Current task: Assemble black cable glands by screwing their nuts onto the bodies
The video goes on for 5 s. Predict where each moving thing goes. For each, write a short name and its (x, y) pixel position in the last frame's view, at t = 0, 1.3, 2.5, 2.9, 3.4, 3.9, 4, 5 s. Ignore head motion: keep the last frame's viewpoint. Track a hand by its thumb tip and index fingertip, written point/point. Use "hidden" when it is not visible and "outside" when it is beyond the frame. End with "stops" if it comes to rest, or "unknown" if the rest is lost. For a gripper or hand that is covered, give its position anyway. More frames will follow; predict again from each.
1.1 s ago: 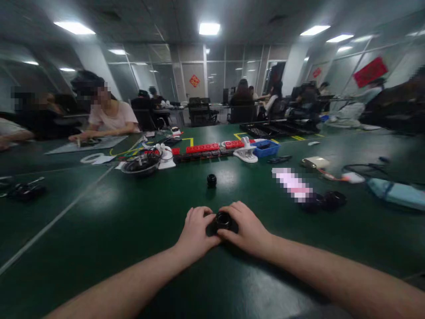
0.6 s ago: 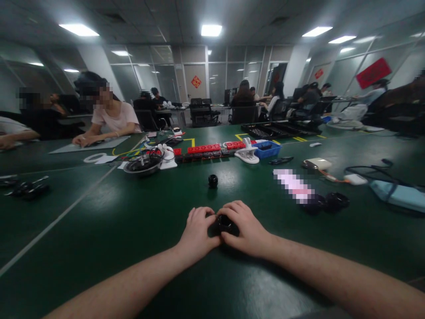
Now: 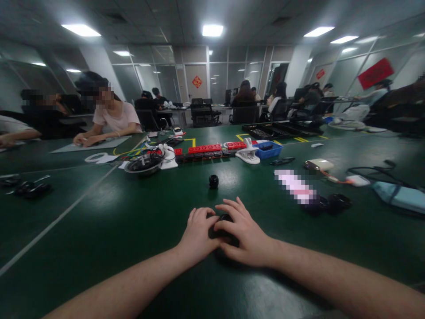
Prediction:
left hand: (225, 237)/(222, 227) (226, 237)/(222, 222) (222, 236)/(222, 223) (222, 237)/(223, 225) (221, 237)/(223, 222) (224, 235)/(220, 223) (225, 235)/(221, 221) (223, 232)/(218, 217)
right hand: (225, 245)/(215, 232) (231, 223)/(231, 212) (227, 236)/(217, 218) (225, 243)/(213, 226) (229, 245)/(222, 243) (234, 236)/(229, 237) (235, 233)/(231, 234) (218, 211)/(218, 196)

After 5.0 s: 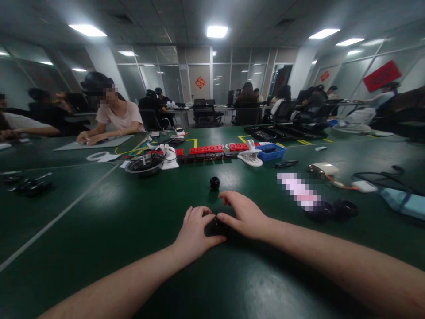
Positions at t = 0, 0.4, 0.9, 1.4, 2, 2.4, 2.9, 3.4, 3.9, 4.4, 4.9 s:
black cable gland nut: (220, 222) (217, 212) (222, 207) (220, 208) (218, 210) (219, 209) (220, 207) (220, 206) (220, 207) stops
black cable gland body: (215, 229) (211, 220) (215, 214) stops
left hand: (223, 238)/(219, 221) (219, 226)/(216, 216) (219, 220)/(219, 209) (221, 223)/(220, 210) (221, 222)/(218, 210) (219, 223)/(217, 213) (219, 222)/(218, 210) (221, 222)/(217, 209) (220, 221)/(217, 208) stops
right hand: (218, 215)/(219, 200) (214, 221)/(216, 201) (216, 216)/(219, 203) (220, 216)/(214, 204) (222, 217)/(212, 206) (220, 221)/(210, 212) (224, 222)/(221, 222) (226, 205)/(227, 207) (215, 220)/(218, 203) (213, 218)/(217, 206) (216, 217)/(217, 202)

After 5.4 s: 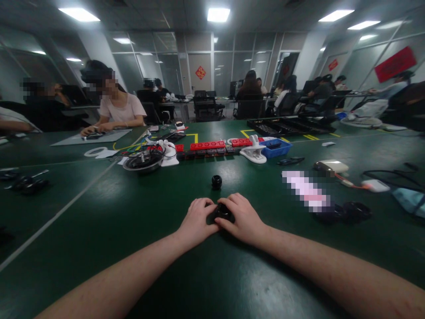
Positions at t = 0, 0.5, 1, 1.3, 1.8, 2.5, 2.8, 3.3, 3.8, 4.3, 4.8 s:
right hand: (218, 219)/(218, 204) (216, 222)/(215, 207) (217, 230)/(215, 221) (224, 218)/(223, 218) (225, 207)/(228, 208) (216, 223)/(222, 204) (217, 217)/(219, 200) (220, 217)/(218, 203) (221, 219)/(217, 204) (224, 218)/(215, 204) (222, 225)/(211, 212)

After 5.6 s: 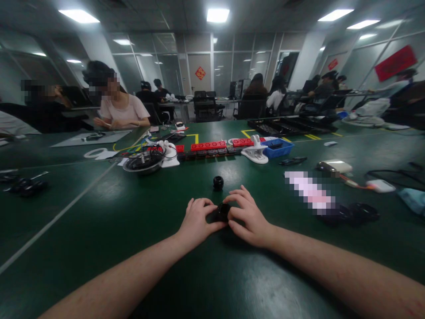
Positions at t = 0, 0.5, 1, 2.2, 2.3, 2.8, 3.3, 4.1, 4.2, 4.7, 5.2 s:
right hand: (231, 222)/(230, 223) (226, 215)/(230, 210) (220, 217)/(223, 205) (221, 221)/(221, 206) (221, 221)/(221, 206) (222, 222)/(217, 209) (221, 228)/(216, 218) (231, 213)/(230, 216) (231, 210)/(232, 213) (218, 224)/(225, 205) (220, 219)/(222, 203)

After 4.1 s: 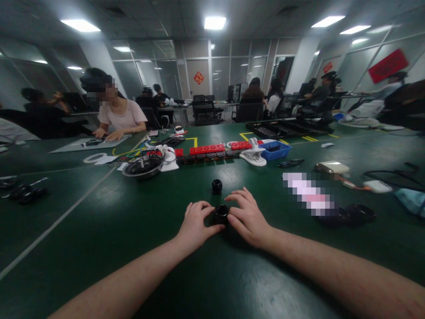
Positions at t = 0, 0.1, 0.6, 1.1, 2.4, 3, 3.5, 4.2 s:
right hand: (230, 216)/(228, 219) (229, 213)/(230, 217) (217, 227)/(223, 209) (219, 222)/(220, 206) (219, 223)/(218, 206) (218, 223)/(216, 208) (222, 223)/(213, 215) (228, 222)/(226, 226)

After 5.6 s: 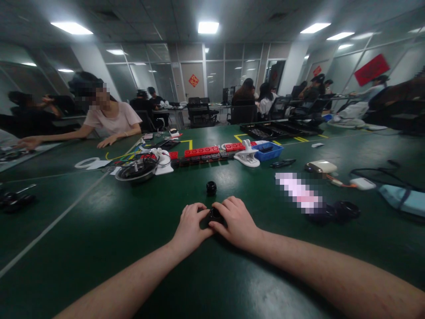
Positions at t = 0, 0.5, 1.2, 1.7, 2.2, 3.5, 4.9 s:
black cable gland nut: (217, 214) (217, 214) (220, 211) (233, 194) (235, 209) hidden (238, 219)
black cable gland body: (211, 221) (211, 221) (213, 221) (217, 221) (217, 221) (218, 220) (259, 303)
left hand: (213, 226)/(213, 216) (215, 228)/(215, 216) (219, 231)/(216, 217) (220, 231)/(216, 217) (220, 231)/(216, 216) (204, 214)/(200, 200) (216, 230)/(221, 223)
right hand: (213, 223)/(213, 208) (212, 224)/(213, 208) (217, 222)/(212, 202) (231, 202)/(232, 185) (233, 217)/(229, 197) (218, 229)/(209, 209) outside/(243, 295)

